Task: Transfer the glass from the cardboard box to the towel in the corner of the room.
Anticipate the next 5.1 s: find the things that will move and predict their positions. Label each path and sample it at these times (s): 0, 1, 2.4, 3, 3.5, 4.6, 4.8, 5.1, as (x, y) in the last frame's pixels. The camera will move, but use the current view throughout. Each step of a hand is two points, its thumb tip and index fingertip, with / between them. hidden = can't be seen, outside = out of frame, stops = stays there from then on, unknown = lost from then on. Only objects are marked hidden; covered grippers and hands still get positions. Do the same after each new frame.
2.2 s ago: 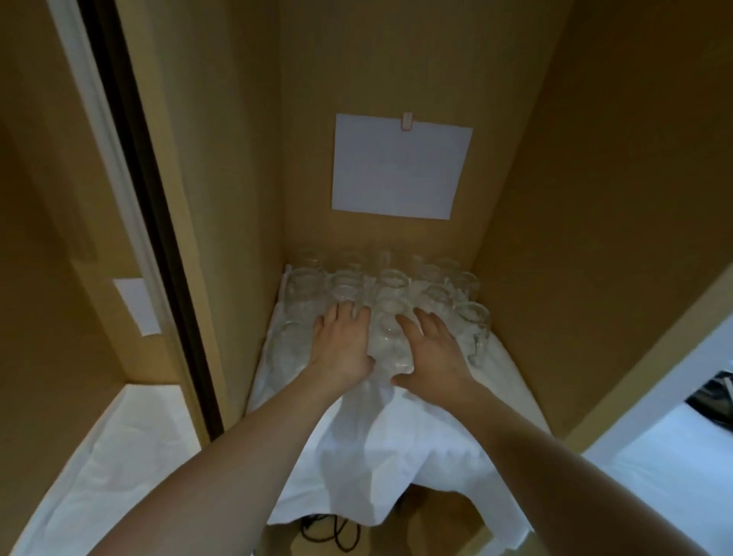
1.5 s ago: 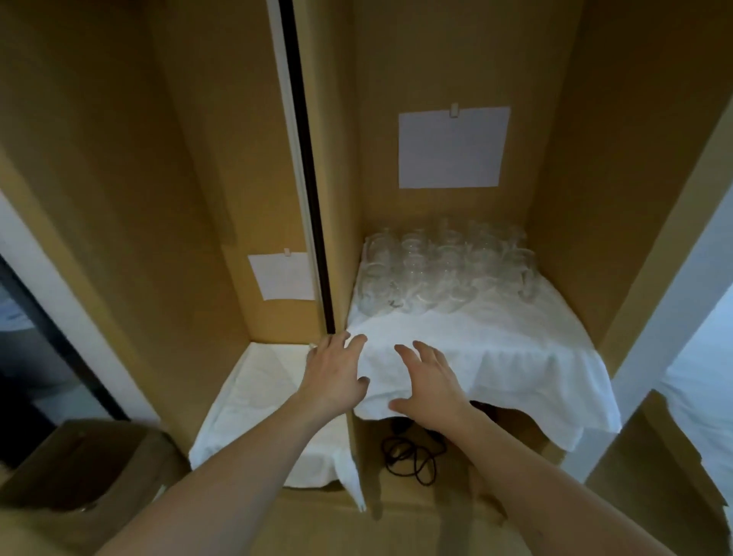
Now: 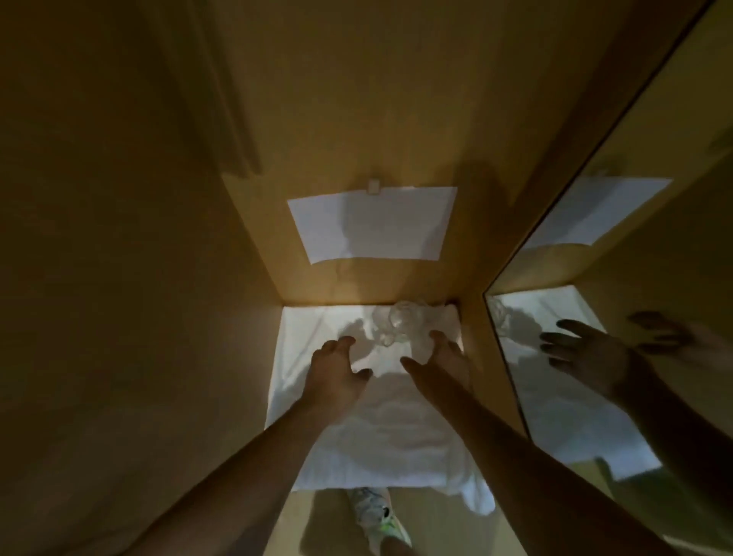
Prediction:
dimpled glass mug: (401, 321) (395, 316) hidden outside outside outside outside outside
tall clear tumbler: (441, 321) (435, 306) hidden hidden hidden outside outside outside
left hand: (371, 369)/(350, 339) (388, 339)/(385, 349) unknown
right hand: (402, 358)/(430, 335) (418, 307)/(448, 303) unknown

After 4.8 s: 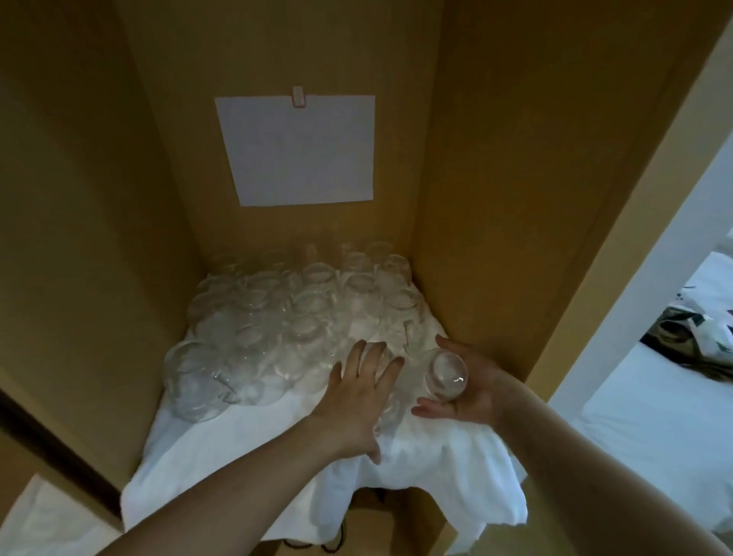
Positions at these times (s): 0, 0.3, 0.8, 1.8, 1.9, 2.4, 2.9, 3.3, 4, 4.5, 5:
dimpled glass mug: (387, 390) (382, 392) (360, 361) (362, 363) (362, 363) (362, 363) (362, 363) (362, 363) (362, 363) hidden hidden
tall clear tumbler: (441, 376) (441, 365) (432, 350) (394, 371) (394, 371) (394, 371) (394, 371) (394, 371) (394, 371) (394, 371) hidden
dimpled glass mug: hidden hidden hidden hidden hidden (212, 252) (235, 257) (229, 250) (188, 173) (197, 179) hidden
dimpled glass mug: hidden hidden hidden hidden hidden (269, 246) (270, 254) (267, 247) (292, 132) (463, 56) hidden
left hand: (378, 456)/(396, 355) (359, 418)/(390, 352) (362, 380)/(363, 318) (283, 292)/(273, 262) (264, 286)/(255, 262) (240, 254)/(226, 248) (257, 256)/(239, 249) (247, 247)/(233, 242) (213, 152)/(153, 152) (164, 160)/(227, 174) unknown
right hand: (425, 343)/(418, 368) (426, 330)/(419, 360) (414, 332)/(422, 343) (328, 274)/(356, 261) (301, 269)/(329, 252) (267, 253)/(282, 241) (260, 257)/(260, 254) (260, 256)/(258, 249) (290, 96)/(324, 126) outside/(462, 47) unknown

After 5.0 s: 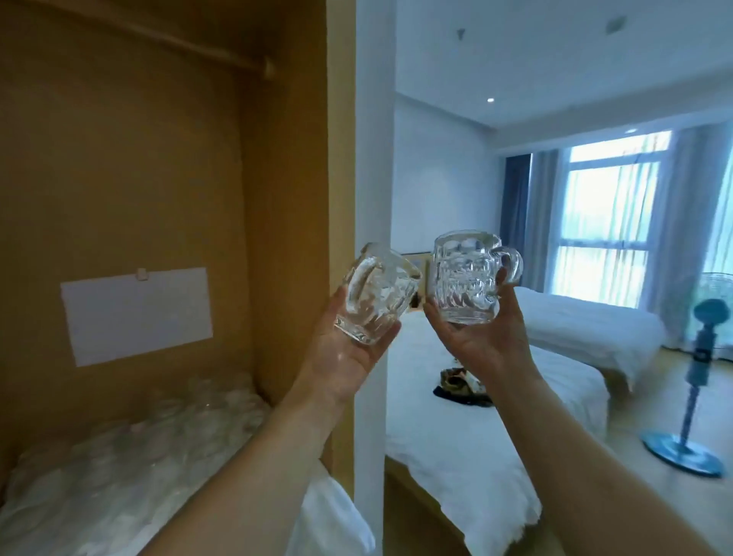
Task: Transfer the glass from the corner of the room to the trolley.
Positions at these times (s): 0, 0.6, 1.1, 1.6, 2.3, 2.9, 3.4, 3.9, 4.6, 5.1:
dimpled glass mug: (376, 293) (627, 331) (678, 336) (714, 362) outside outside outside outside outside outside
dimpled glass mug: (468, 276) (732, 347) outside outside outside outside outside outside outside outside
left hand: (354, 288)/(372, 292) (635, 328)/(635, 340) (685, 328)/(690, 339) (724, 361)/(732, 369) outside outside outside outside outside outside
right hand: (491, 268)/(448, 278) outside/(715, 337) outside outside outside outside outside outside outside outside

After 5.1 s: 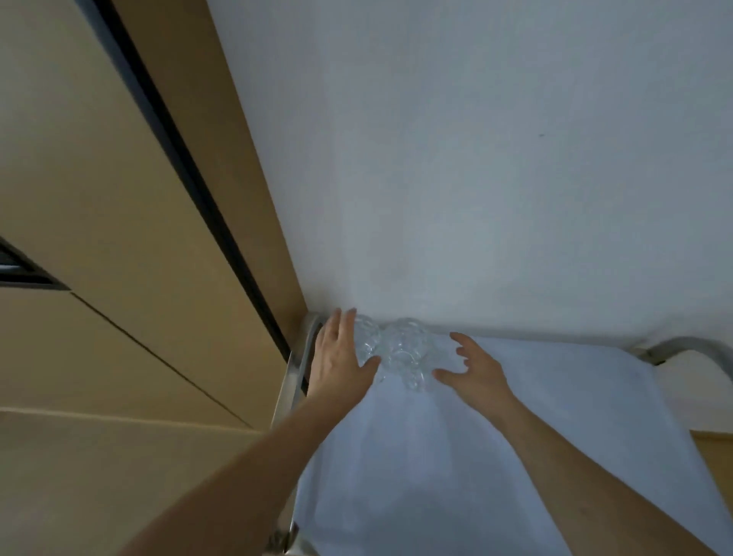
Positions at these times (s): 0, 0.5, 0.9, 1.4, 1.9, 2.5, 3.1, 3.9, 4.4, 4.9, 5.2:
left hand: (377, 353)/(350, 308) (690, 388)/(666, 287) unknown
right hand: (431, 373)/(450, 335) (673, 424)/outside unknown

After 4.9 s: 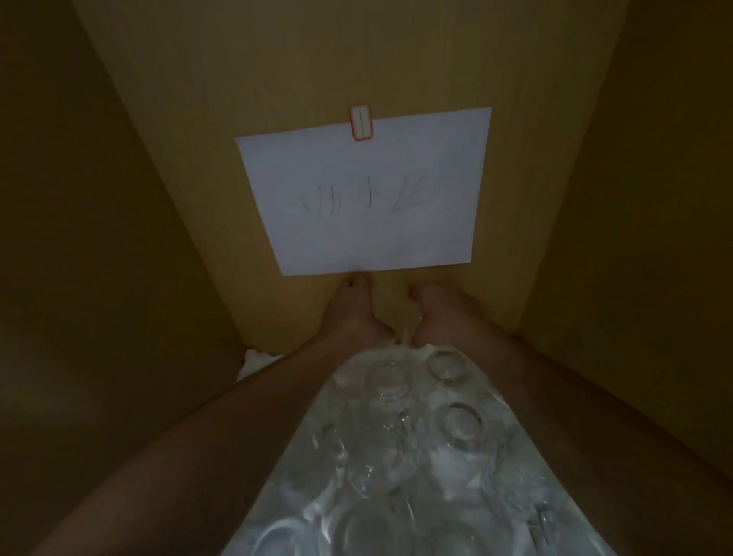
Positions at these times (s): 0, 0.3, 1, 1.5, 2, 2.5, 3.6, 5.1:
tall clear tumbler: (373, 312) (355, 284) hidden hidden hidden hidden hidden hidden
tall clear tumbler: (426, 316) (445, 283) hidden hidden hidden hidden hidden hidden
left hand: (399, 327)/(369, 294) (385, 302)/(351, 232) unknown
right hand: (410, 340)/(411, 298) (425, 311)/(440, 248) unknown

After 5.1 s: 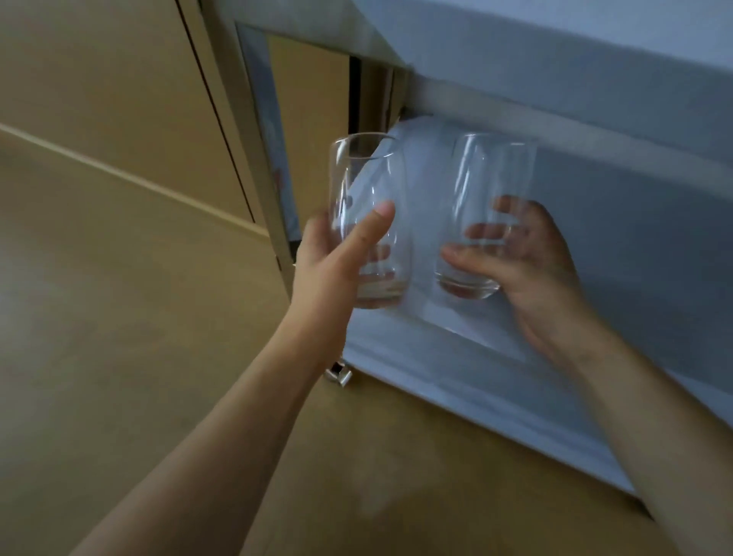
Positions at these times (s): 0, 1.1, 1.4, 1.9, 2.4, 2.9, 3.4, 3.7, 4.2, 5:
tall clear tumbler: (370, 220) (383, 182) (393, 185) (414, 185) (496, 119) (491, 109) hidden hidden hidden hidden
tall clear tumbler: (486, 216) (431, 97) (428, 99) (428, 99) (428, 99) (428, 99) hidden hidden hidden hidden
left hand: (395, 208)/(369, 204) (424, 216)/(357, 159) (433, 226)/(368, 159) (440, 235)/(390, 158) (462, 260)/(437, 234) (464, 258)/(439, 229) (446, 253)/(417, 226) (443, 313)/(401, 262) unknown
right hand: (439, 258)/(487, 205) (403, 126)/(456, 80) (422, 113)/(476, 88) (395, 218)/(430, 148) (473, 121)/(528, 83) (470, 116)/(534, 82) (478, 279)/(510, 248) (528, 363)/(563, 299) unknown

